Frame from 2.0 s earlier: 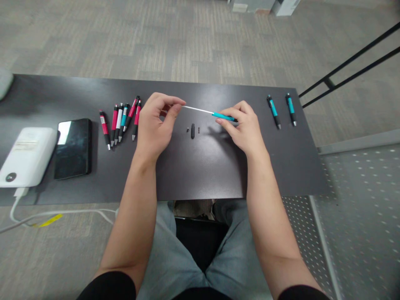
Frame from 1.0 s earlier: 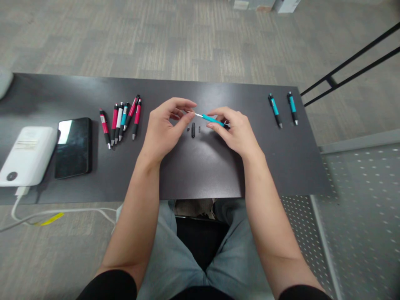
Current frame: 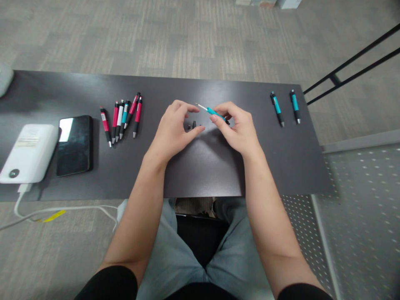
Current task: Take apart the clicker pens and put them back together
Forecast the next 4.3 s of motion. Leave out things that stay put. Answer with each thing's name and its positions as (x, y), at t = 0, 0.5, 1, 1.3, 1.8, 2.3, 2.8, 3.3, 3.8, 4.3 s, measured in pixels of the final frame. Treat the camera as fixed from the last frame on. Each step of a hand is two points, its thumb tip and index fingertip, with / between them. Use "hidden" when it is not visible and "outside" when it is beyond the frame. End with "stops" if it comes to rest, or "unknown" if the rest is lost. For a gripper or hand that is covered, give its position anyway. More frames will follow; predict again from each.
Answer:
black pen grip section: (194, 125) (194, 125) (194, 125) (194, 125) (194, 125) (194, 125) (193, 124) (183, 106) (191, 114) (199, 111)
small pen spring: hidden hidden (191, 101) (194, 104) (197, 108) (198, 110) (202, 106) (202, 106) hidden hidden
left hand: (205, 129)/(199, 117) (205, 133)/(201, 131) (198, 100)/(184, 95) (197, 98)/(186, 100) (203, 104)/(189, 107) (209, 121)/(196, 114) (196, 131)/(196, 123) (196, 107)/(184, 103) (206, 116)/(192, 112) (201, 106)/(186, 103)
right hand: (208, 116)/(208, 116) (211, 112)/(211, 114) (207, 117)/(210, 118) (206, 120)/(207, 120) (205, 119)/(207, 120) (203, 123)/(204, 120) (209, 116)/(209, 116) (214, 114)/(213, 115) (206, 121)/(208, 120) (208, 118)/(208, 117)

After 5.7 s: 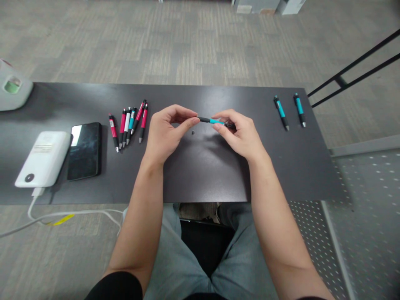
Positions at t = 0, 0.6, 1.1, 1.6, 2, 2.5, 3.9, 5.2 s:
silver pen tip cone: (193, 133) (193, 133) (193, 133) (193, 133) (193, 133) hidden (197, 118) (199, 122)
left hand: (208, 115)/(192, 119) (210, 118)/(193, 121) (210, 118)/(194, 121) (211, 119)/(194, 122) (211, 119)/(193, 119) (211, 115)/(196, 132) (208, 118)/(192, 119) (207, 121)/(197, 124)
right hand: (210, 125)/(211, 125) (209, 127)/(211, 129) (211, 127)/(213, 134) (209, 129)/(212, 128) (210, 128)/(210, 128) (208, 129)/(214, 130) (211, 125)/(214, 126) (210, 128)/(214, 130)

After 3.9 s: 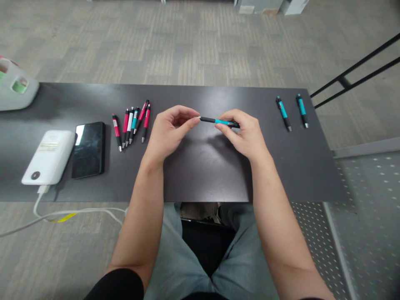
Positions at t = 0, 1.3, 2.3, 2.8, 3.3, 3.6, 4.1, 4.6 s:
teal clicker pen (barrel): (223, 122) (223, 127) (222, 126) (219, 127) (221, 126) (234, 118) (268, 102) (305, 108)
black pen grip section: (208, 120) (209, 123) (209, 124) (209, 125) (210, 124) (212, 121) (255, 121) hidden
left hand: (210, 118)/(194, 119) (209, 121)/(199, 124) (207, 120)/(198, 129) (205, 121)/(198, 130) (209, 121)/(199, 129) (208, 126)/(203, 128) (218, 139)/(211, 132) (211, 130)/(208, 134)
right hand: (213, 126)/(216, 127) (212, 128)/(216, 130) (210, 127)/(215, 131) (210, 128)/(214, 133) (210, 129)/(215, 132) (228, 121)/(231, 118) (258, 102)/(248, 107) (297, 110)/(302, 113)

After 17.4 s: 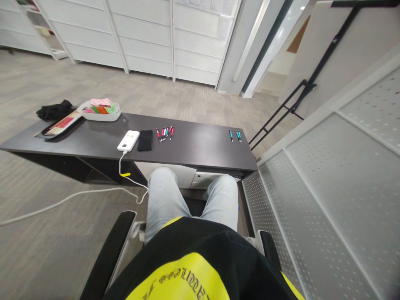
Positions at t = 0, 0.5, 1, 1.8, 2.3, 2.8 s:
teal clicker pen with label: (167, 133) (167, 133) (167, 133) (168, 133) (174, 152) (184, 188)

